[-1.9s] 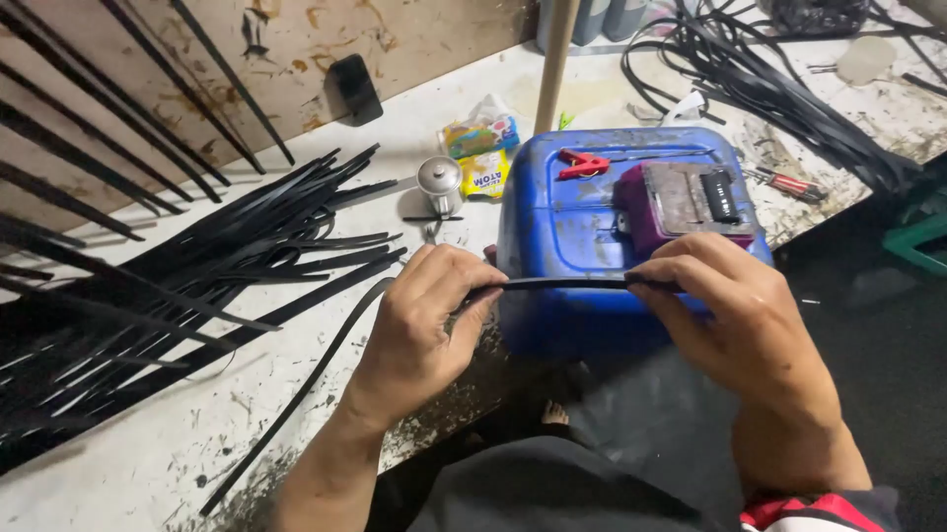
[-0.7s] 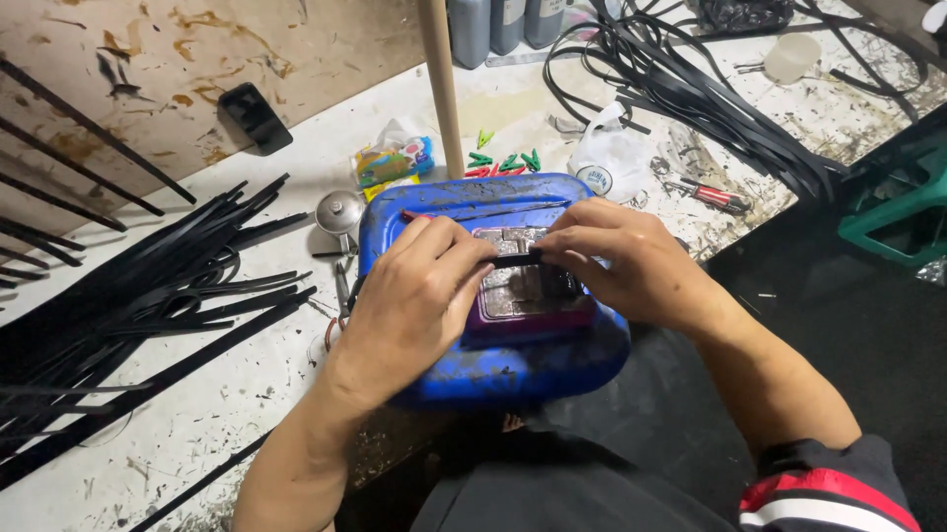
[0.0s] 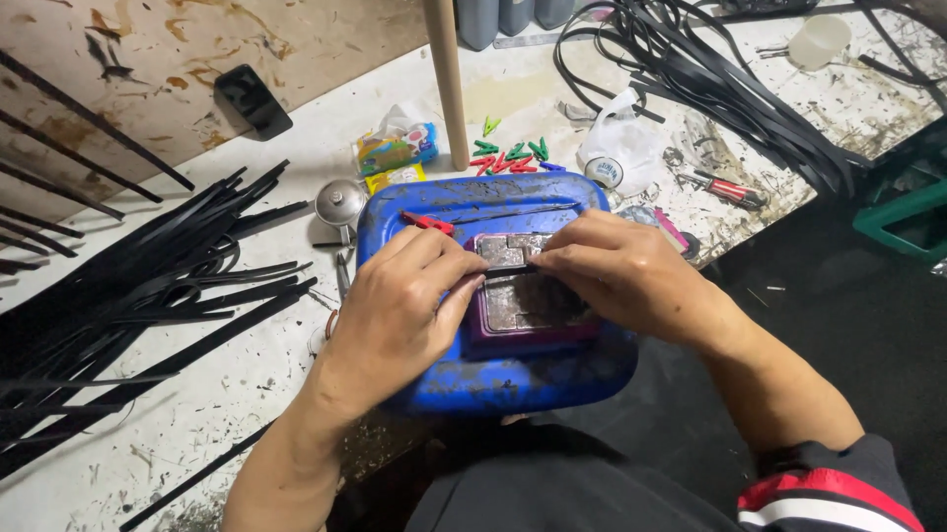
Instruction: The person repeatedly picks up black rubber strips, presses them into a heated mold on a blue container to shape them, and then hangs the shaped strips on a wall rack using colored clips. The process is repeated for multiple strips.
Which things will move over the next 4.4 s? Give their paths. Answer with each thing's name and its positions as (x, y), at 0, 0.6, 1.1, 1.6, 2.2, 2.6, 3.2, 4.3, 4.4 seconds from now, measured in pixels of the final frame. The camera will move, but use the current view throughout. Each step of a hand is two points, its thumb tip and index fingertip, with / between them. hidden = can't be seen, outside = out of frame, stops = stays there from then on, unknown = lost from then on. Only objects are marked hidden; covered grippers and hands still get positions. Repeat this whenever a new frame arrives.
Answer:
black rubber strip: (259, 434) (378, 289) (383, 295) (384, 298) (381, 299) (389, 303) (566, 269) (571, 270) (560, 264)
left hand: (480, 278)/(479, 270) (523, 276)/(522, 278) (540, 276)/(543, 281) (541, 274)/(549, 277) (546, 278)/(550, 279) (546, 271)/(550, 268) (537, 279)/(554, 268) (537, 279)/(548, 283) (537, 280)/(548, 284)
right hand: (549, 269)/(537, 264) (598, 272)/(592, 267) (591, 263)/(584, 274) (587, 262)/(573, 270) (601, 267)/(592, 276) (585, 268)/(566, 263) (629, 273)/(610, 267) (615, 269)/(596, 270) (592, 267)/(569, 272)

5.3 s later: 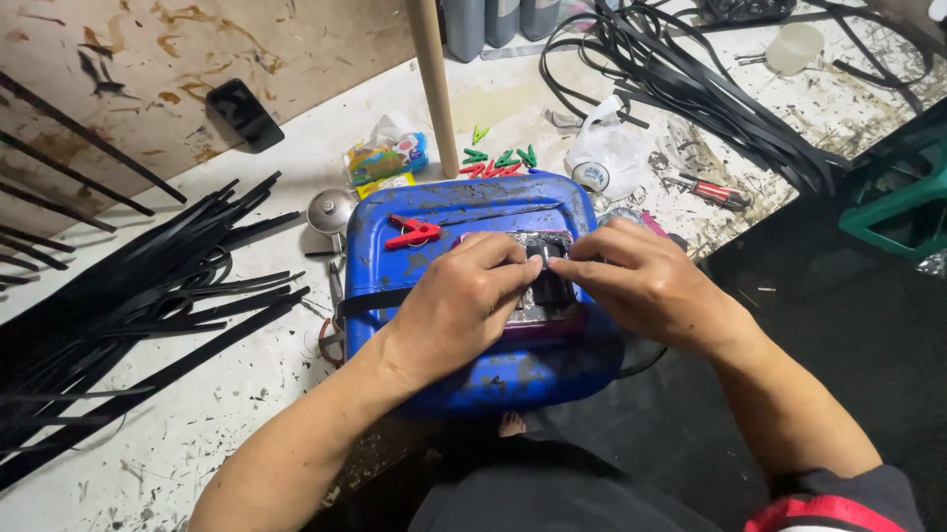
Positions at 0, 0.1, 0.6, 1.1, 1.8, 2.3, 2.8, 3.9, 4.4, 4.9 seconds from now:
black rubber strip: (546, 265) (556, 273) (572, 275) (582, 274) (550, 270) (556, 274) (574, 276) (563, 275) (547, 268) (543, 268)
right hand: (573, 273)/(550, 263) (594, 277)/(572, 267) (623, 285)/(600, 273) (633, 288)/(616, 277) (570, 278)/(560, 270) (582, 283)/(567, 271) (609, 283)/(597, 270) (601, 270)/(578, 267) (576, 277)/(558, 268) (572, 275)/(550, 270)

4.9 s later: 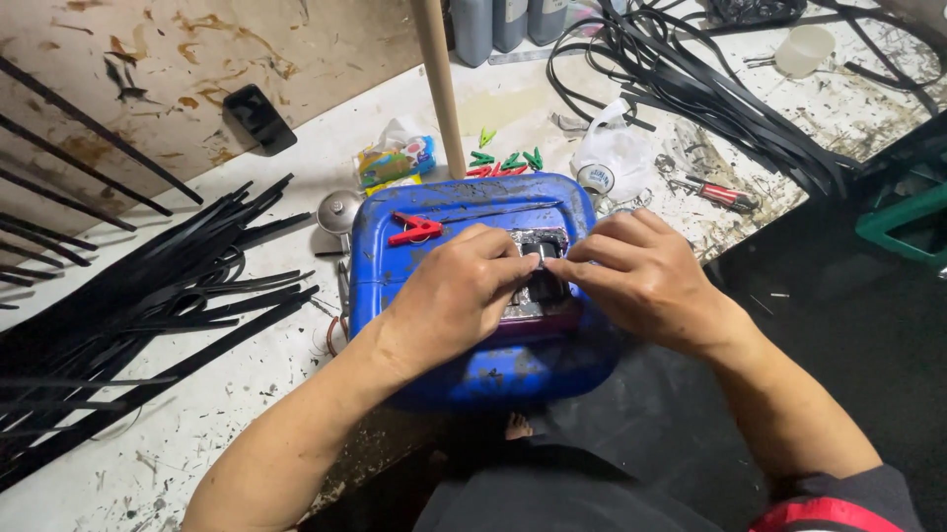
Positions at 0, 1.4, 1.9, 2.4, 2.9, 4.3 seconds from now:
black rubber strip: (542, 263) (678, 347) (694, 350) (698, 371) (511, 462) outside
left hand: (526, 280)/(539, 268) (575, 337)/(588, 250) (577, 346)/(608, 248) (575, 335)/(558, 349) (458, 484)/(455, 513) outside
right hand: (570, 269)/(549, 264) (662, 266)/(627, 266) (685, 266)/(643, 266) (667, 291)/(649, 288) (563, 449)/(541, 458) outside/(443, 531)

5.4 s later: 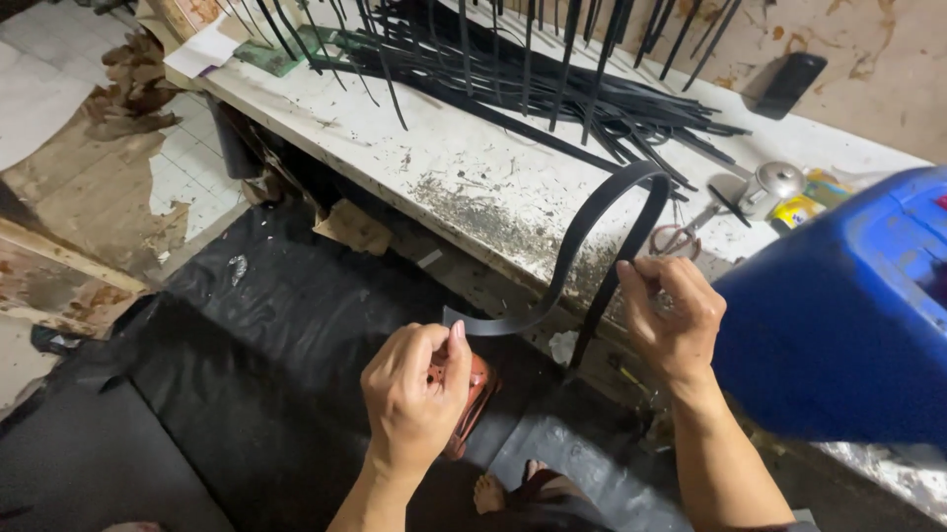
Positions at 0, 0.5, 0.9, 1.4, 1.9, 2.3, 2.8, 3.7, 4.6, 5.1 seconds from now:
black rubber strip: (629, 174) (559, 129) (528, 101) (569, 81) (707, 42) outside (688, 54) outside outside outside
left hand: (456, 327)/(447, 358) (426, 249)/(423, 275) (392, 212)/(399, 238) (365, 147)/(370, 166) outside unknown
right hand: (626, 267)/(635, 278) (584, 155)/(588, 165) (554, 95)/(564, 113) (544, 82)/(548, 91) outside outside outside unknown

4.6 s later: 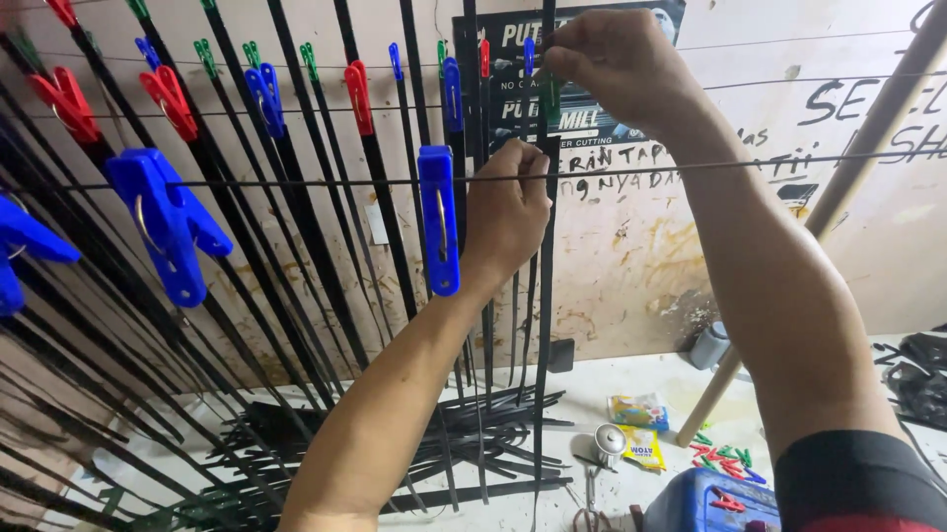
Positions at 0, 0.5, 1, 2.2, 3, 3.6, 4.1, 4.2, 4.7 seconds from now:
black rubber strip: (546, 318) (535, 302) (536, 303) (529, 320) (540, 290) (499, 462) stops
green clip: (552, 100) (546, 108) (546, 109) (547, 97) (548, 124) hidden hidden hidden hidden
left hand: (543, 160)/(544, 177) (538, 148)/(542, 160) (541, 142)/(544, 151) (548, 212)/(535, 169) (514, 400)/(519, 366) outside outside outside outside
right hand: (545, 62)/(547, 52) (539, 71)/(540, 65) (537, 75)/(538, 66) (548, 66)/(543, 58) (556, 312)/(554, 291) outside outside outside outside

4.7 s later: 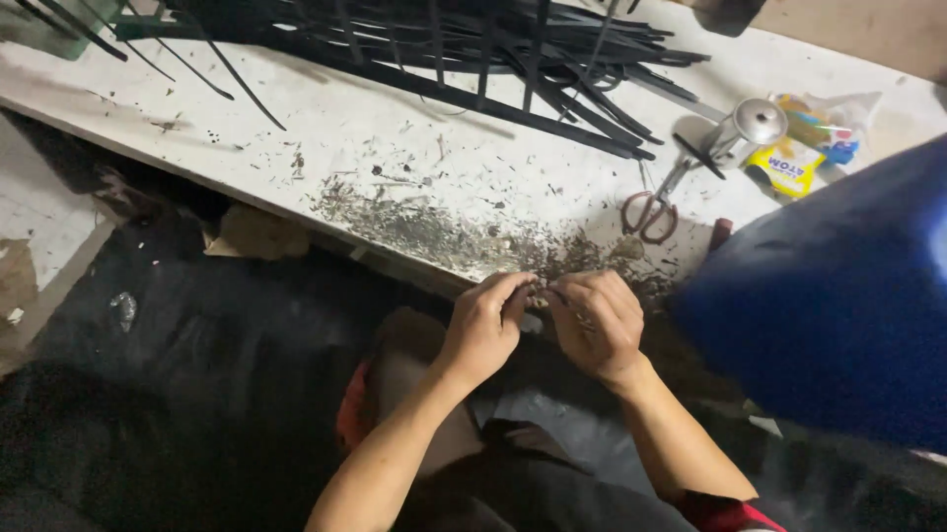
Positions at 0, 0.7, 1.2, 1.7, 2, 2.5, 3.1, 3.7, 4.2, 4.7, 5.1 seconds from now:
black rubber strip: (407, 81) (407, 81) (407, 81) (396, 97) (374, 96) (363, 123) (375, 101) (381, 88) (367, 86) (375, 109) (397, 141)
left hand: (527, 284)/(535, 276) (566, 300)/(565, 300) (537, 208)/(544, 205) (521, 199)/(526, 199) (527, 197)/(531, 198) (559, 221)/(563, 220) (558, 232)/(562, 229) (552, 201)/(559, 189) (556, 188)/(558, 181) (574, 194)/(570, 187) (605, 236)/(607, 217)
right hand: (550, 291)/(552, 293) (602, 296)/(605, 290) (543, 191)/(547, 178) (553, 169)/(554, 146) (548, 195)/(541, 187) (548, 249)/(547, 243) (553, 223)/(560, 220) (562, 202)/(564, 194) (564, 190)/(562, 188) (573, 196)/(569, 196) (612, 224)/(606, 223)

